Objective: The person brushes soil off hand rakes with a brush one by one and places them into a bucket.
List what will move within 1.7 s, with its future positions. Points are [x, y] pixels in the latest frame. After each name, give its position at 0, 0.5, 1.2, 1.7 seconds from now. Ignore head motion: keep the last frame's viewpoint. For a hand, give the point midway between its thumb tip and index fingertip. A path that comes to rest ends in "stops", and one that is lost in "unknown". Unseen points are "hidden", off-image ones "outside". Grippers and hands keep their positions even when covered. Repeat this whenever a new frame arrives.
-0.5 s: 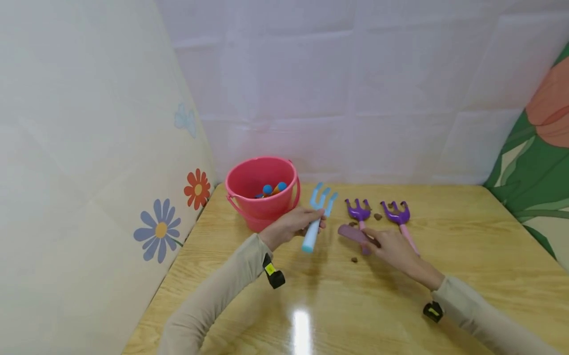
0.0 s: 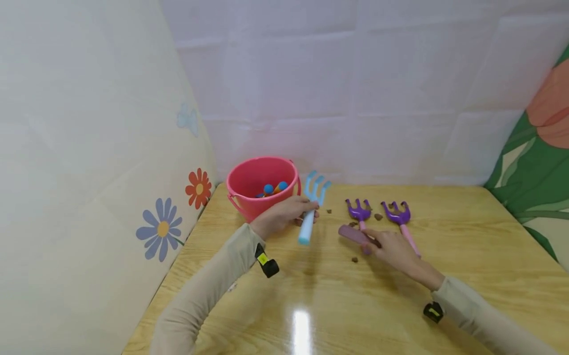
light blue hand rake: [312, 207] [305, 194] [281, 181] [264, 174]
left hand: [322, 209] [312, 195] [288, 185] [272, 177]

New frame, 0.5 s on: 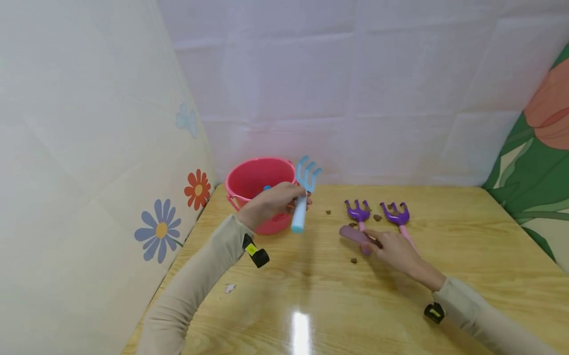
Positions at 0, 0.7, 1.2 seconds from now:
light blue hand rake: [304, 194] [280, 182] [264, 175]
left hand: [312, 196] [287, 186] [272, 177]

